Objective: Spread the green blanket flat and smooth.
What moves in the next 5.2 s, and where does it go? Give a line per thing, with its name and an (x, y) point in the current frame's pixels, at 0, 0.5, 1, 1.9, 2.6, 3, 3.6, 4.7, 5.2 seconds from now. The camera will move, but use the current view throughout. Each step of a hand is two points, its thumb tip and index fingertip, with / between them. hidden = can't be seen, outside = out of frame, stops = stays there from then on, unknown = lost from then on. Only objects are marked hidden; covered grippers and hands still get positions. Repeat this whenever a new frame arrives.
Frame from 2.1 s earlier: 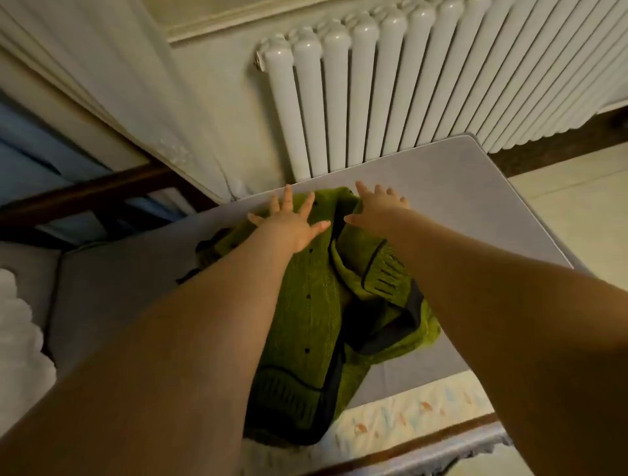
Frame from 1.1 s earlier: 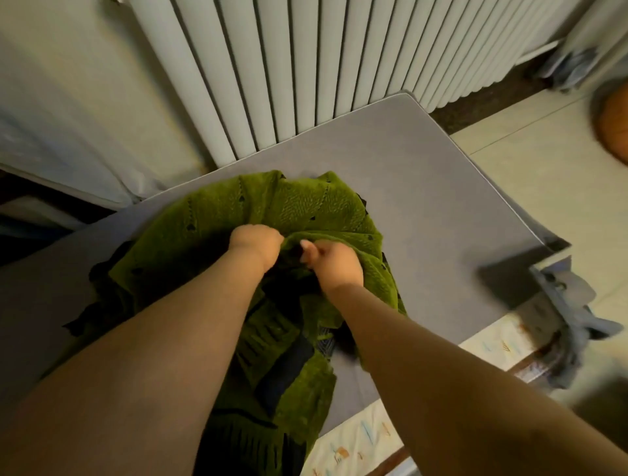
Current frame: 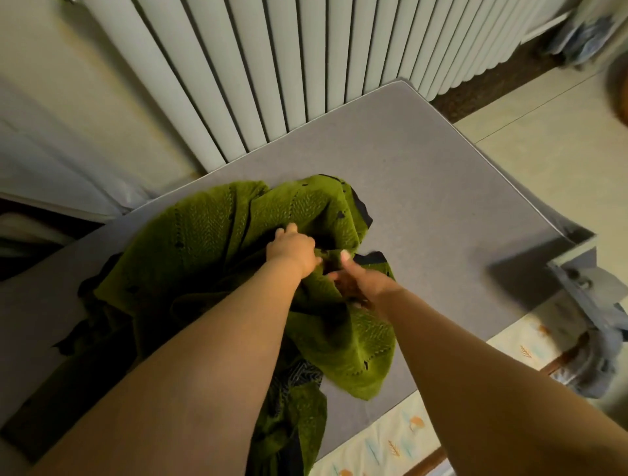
green blanket with black pattern: (235, 290) (235, 298) (267, 265) (271, 288) (286, 261) (260, 252) (251, 257) (277, 253) (323, 254)
left hand: (319, 254)/(310, 243) (269, 212)/(261, 211) (359, 238)/(343, 229) (428, 244)/(420, 256) (230, 203)/(215, 209) (340, 171)/(317, 148) (370, 237)/(354, 237) (351, 166)/(361, 162) (447, 229)/(457, 216)
right hand: (336, 254)/(327, 278) (335, 265)/(349, 258) (480, 183)/(483, 185) (392, 232)/(392, 230) (441, 211)/(455, 210) (386, 249)/(392, 251) (412, 198)/(402, 229) (385, 236)/(376, 241) (490, 249)/(479, 244)

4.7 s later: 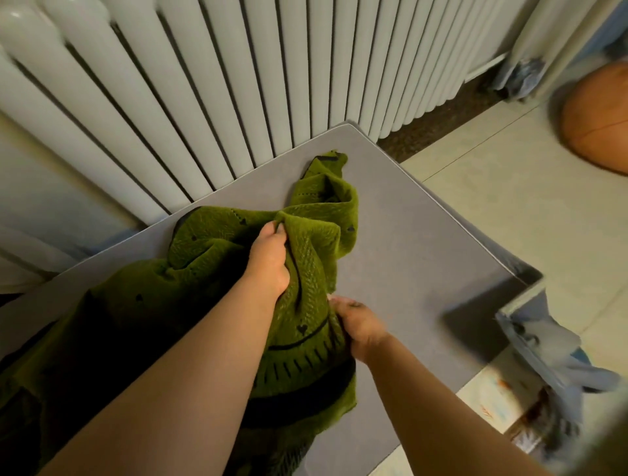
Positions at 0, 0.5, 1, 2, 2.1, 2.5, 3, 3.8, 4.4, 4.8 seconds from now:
green blanket with black pattern: (196, 329) (260, 319) (311, 310) (369, 306) (377, 304) (409, 298) (456, 285) (455, 285) (483, 284) (447, 268)
left hand: (282, 223)/(293, 218) (389, 285)/(399, 269) (457, 349)/(427, 301) (473, 262)/(491, 251) (472, 263)/(481, 264) (470, 238)/(463, 239) (528, 231)/(524, 227) (499, 234)/(503, 232) (523, 229)/(535, 220) (518, 245)/(515, 238)
right hand: (322, 298)/(314, 303) (440, 299)/(430, 293) (549, 317)/(558, 306) (503, 293)/(496, 284) (516, 290)/(507, 283) (545, 308)/(545, 312) (601, 310)/(607, 312) (588, 315)/(588, 311) (609, 303)/(612, 299) (549, 285)/(545, 276)

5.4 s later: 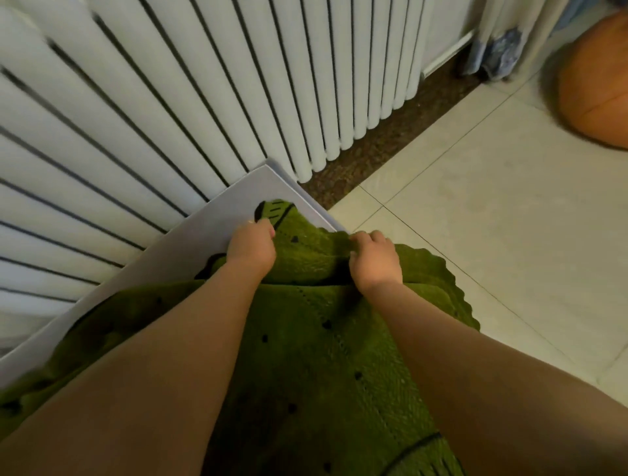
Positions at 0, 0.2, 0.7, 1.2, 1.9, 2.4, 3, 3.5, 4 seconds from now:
green blanket with black pattern: (275, 368) (268, 355) (265, 331) (265, 303) (266, 299) (255, 306) (271, 317) (280, 353) outside
left hand: (264, 236)/(270, 232) (247, 244)/(251, 240) (270, 238)/(250, 232) (221, 241)/(214, 249) (226, 242)/(204, 215) (198, 273)/(196, 233) (261, 266)/(242, 248) (342, 322)/(321, 285) (268, 458)/(267, 420)
right hand: (355, 248)/(353, 231) (314, 233)/(319, 222) (304, 214)/(302, 209) (336, 153)/(337, 153) (303, 204)/(311, 196) (318, 213)/(317, 210) (381, 277)/(394, 283) (443, 345)/(460, 347) (360, 432)/(357, 393)

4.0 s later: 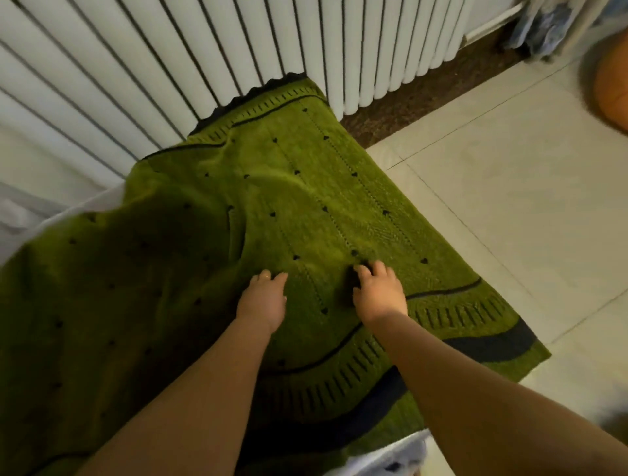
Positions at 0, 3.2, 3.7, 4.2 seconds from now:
green blanket with black pattern: (231, 294) (153, 407) (129, 416) (102, 426)
right hand: (357, 286)/(359, 263) outside unknown

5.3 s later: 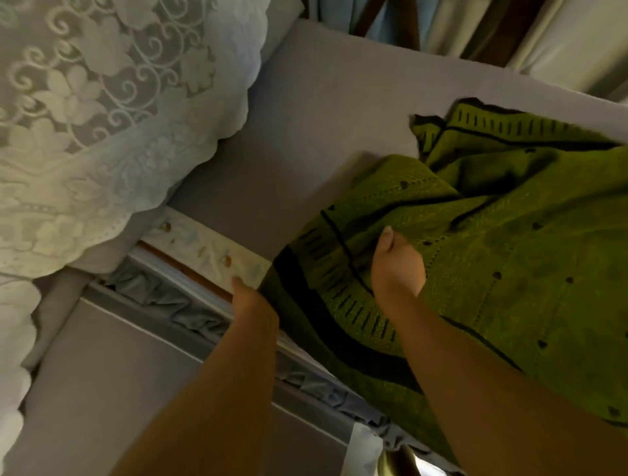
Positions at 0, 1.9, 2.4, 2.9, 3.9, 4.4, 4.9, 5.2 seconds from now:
green blanket with black pattern: (491, 270) (467, 256) (397, 226) (352, 186) (300, 219) (298, 215) (330, 212) (375, 223)
left hand: (241, 271)/(251, 292) (311, 196)/(292, 204) (193, 207)/(189, 214) (206, 218)/(195, 206) (148, 243)/(140, 254) unknown
right hand: (392, 227)/(386, 240) (403, 180)/(443, 171) unknown

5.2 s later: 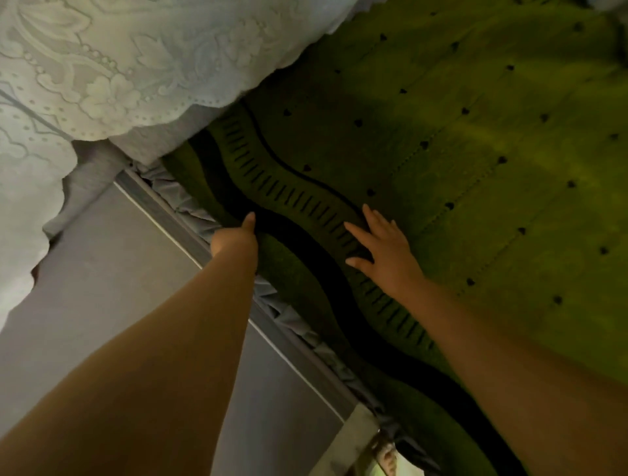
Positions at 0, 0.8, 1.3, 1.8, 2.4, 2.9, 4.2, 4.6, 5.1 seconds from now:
green blanket with black pattern: (461, 206) (519, 271) (609, 323) outside outside outside outside outside outside
left hand: (254, 210)/(230, 235) (407, 327)/(411, 274) (472, 371)/(491, 346) (520, 404)/(513, 391) outside outside outside outside outside
right hand: (349, 255)/(348, 218) (410, 337)/(439, 292) (514, 418)/(524, 401) outside/(596, 473) outside outside outside outside outside

